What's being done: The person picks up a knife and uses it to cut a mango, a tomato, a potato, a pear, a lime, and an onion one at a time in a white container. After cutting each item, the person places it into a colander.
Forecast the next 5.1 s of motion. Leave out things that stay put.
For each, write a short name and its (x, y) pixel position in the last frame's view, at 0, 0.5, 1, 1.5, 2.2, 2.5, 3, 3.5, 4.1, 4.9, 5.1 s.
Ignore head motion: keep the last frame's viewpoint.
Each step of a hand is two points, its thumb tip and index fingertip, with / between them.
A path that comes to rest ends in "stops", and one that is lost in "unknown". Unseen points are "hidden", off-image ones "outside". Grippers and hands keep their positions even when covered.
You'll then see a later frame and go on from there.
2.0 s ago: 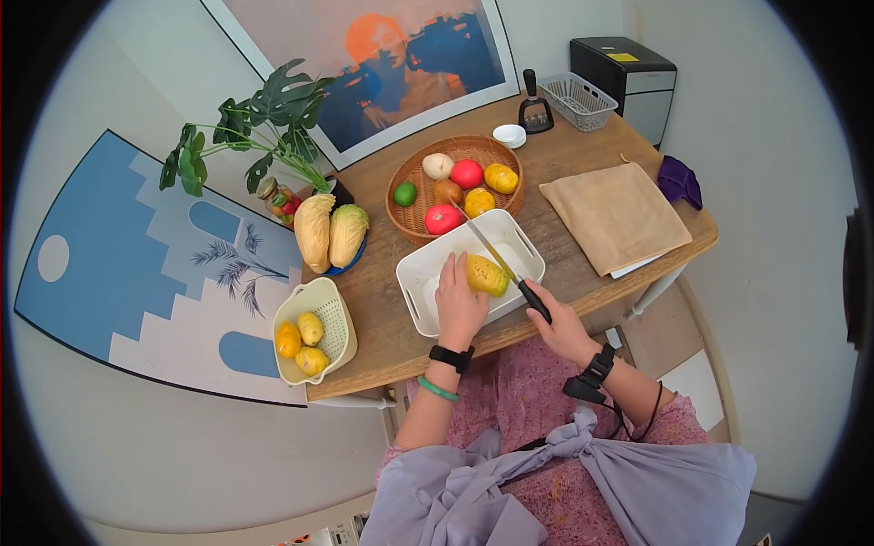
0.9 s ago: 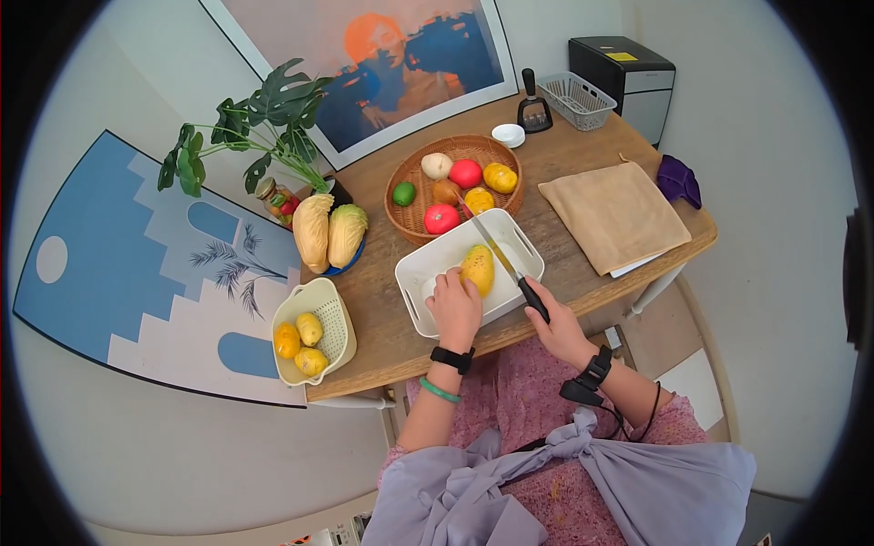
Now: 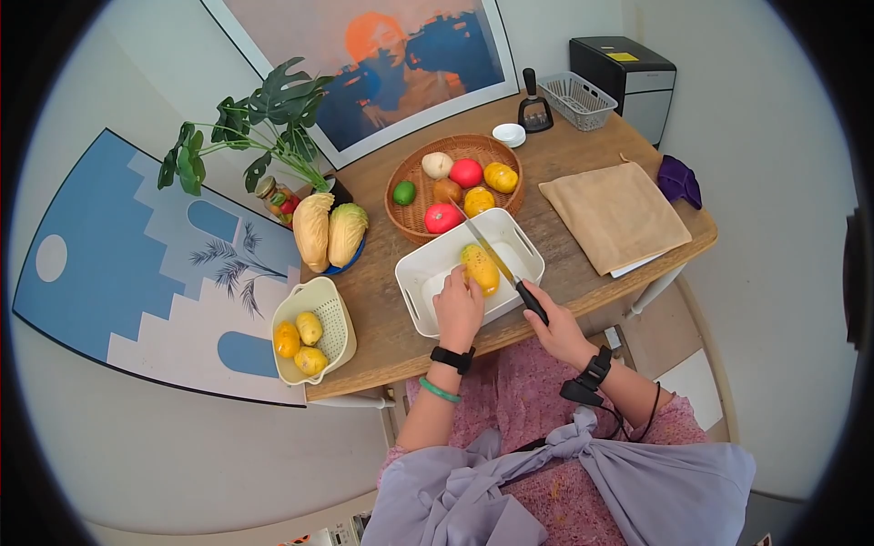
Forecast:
left hand: (472, 282)/(464, 269) (473, 281)/(464, 260) (485, 283)/(462, 272) (478, 280)/(453, 270) (476, 278)/(457, 272) (477, 278)/(458, 273) (468, 279)/(451, 269) (467, 285)/(460, 262) (496, 289)/(497, 266) (482, 284)/(473, 263) (477, 283)/(459, 269)

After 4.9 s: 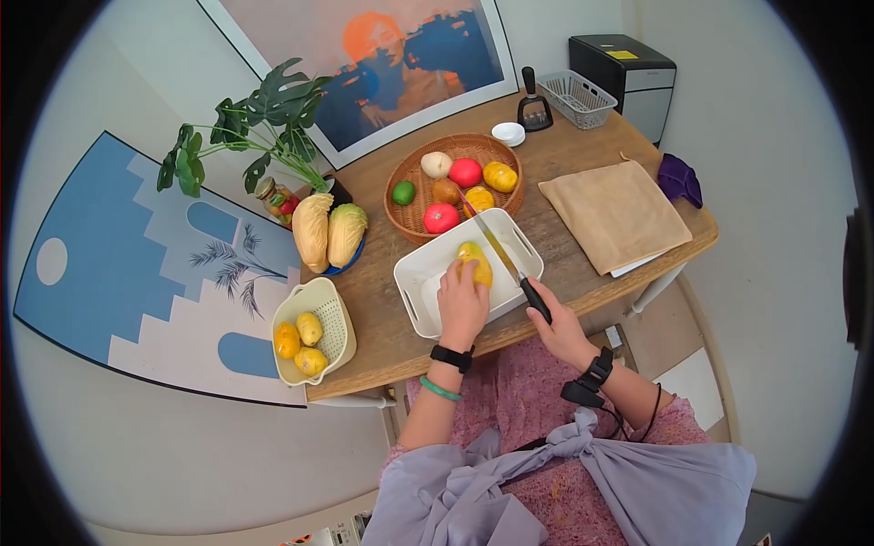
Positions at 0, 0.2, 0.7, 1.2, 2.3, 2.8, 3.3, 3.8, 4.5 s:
left hand: (481, 284)/(472, 263) (476, 284)/(458, 269) (475, 281)/(453, 274) (470, 281)/(447, 269) (483, 289)/(466, 264) (481, 290)/(460, 267) (476, 287)/(454, 260) (470, 284)/(454, 270) (470, 282)/(462, 278)

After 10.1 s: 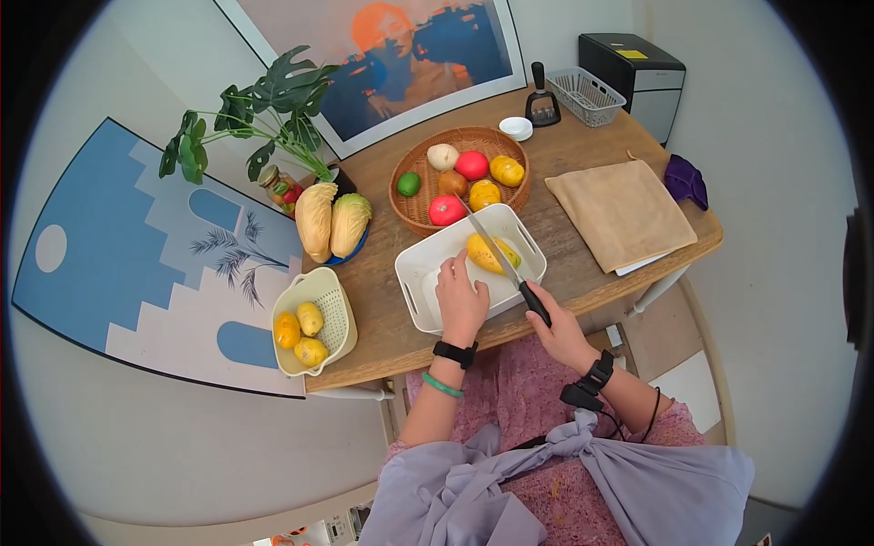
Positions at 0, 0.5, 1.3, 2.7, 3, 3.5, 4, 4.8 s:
yellow mango: (492, 253) (491, 251) (492, 257) (475, 270) stops

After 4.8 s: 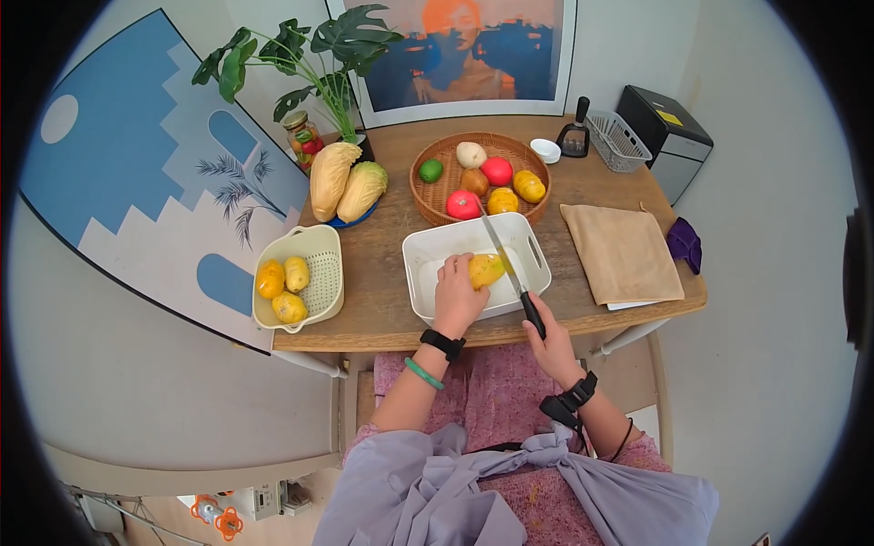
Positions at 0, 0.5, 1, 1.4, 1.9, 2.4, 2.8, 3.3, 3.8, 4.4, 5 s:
black-handled kitchen knife: (511, 272) (506, 274) (508, 272) (514, 270) (507, 272) (512, 270) (539, 253) (550, 252) (563, 238) stops
yellow mango: (485, 270) (483, 270) (483, 271) (488, 272) (481, 268) (483, 265) (333, 231) (324, 288) (328, 282) stops
red tomato: (463, 205) (463, 205) (463, 205) (463, 205) (463, 205) (463, 205) (463, 205) (463, 205) (463, 205) (466, 196) (490, 263)
left hand: (479, 287)/(471, 256) (477, 287)/(467, 253) (483, 278)/(466, 258) (487, 291)/(468, 262) (484, 280)/(464, 256) (488, 285)/(465, 252) (349, 246)/(311, 223) (339, 260)/(305, 229) (459, 219)/(434, 184) (475, 213)/(454, 179) (476, 290)/(469, 256)
right hand: (528, 323)/(533, 291) (525, 327)/(529, 296) (525, 325)/(530, 294) (527, 323)/(533, 291) (526, 323)/(531, 292) (529, 323)/(536, 291) (548, 316)/(559, 284) (558, 311)/(568, 281) (564, 288)/(577, 263) stops

